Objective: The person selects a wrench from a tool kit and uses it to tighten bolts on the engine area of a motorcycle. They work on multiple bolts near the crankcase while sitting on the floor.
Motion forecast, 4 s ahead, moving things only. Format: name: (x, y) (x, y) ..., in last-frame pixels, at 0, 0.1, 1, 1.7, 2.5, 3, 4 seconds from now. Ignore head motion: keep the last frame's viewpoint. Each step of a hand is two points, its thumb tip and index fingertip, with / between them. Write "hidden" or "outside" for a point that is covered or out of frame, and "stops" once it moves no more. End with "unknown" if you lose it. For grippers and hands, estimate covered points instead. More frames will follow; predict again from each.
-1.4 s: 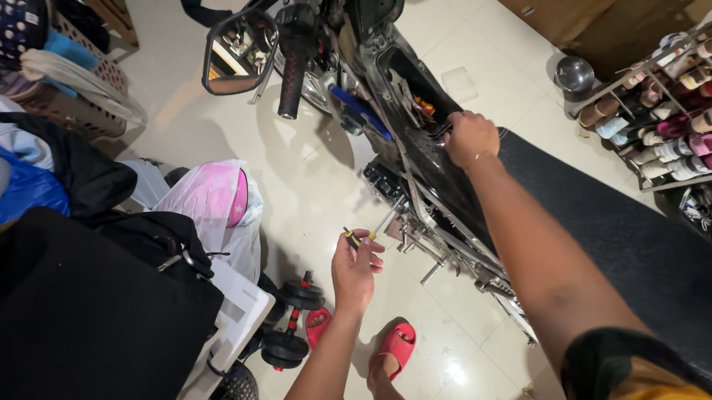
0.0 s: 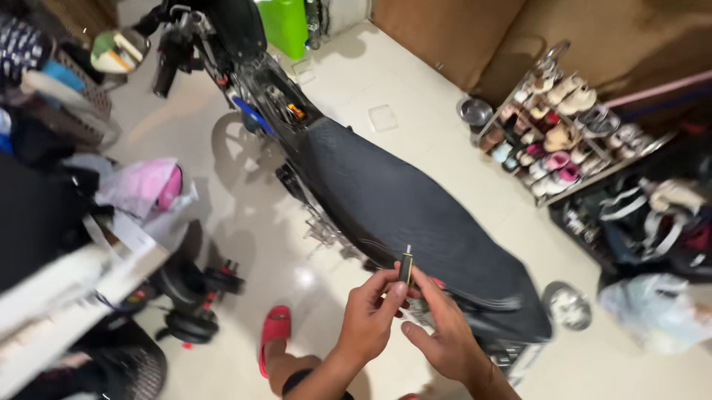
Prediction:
black and yellow T-handle hex wrench: (406, 270) (399, 261) (389, 234) (474, 174) (440, 156) (414, 158) (330, 206)
left hand: (405, 284)/(411, 273) (397, 278)/(403, 265) (389, 252)/(382, 235) (391, 208)/(370, 180) (359, 238)/(335, 205) (383, 177)/(373, 174) (314, 211)/(316, 210)
right hand: (406, 323)/(409, 263) (397, 307)/(397, 251) (392, 244)/(383, 229) (477, 177)/(465, 172) (439, 161)/(435, 159) (418, 160)/(417, 157) (332, 203)/(334, 209)

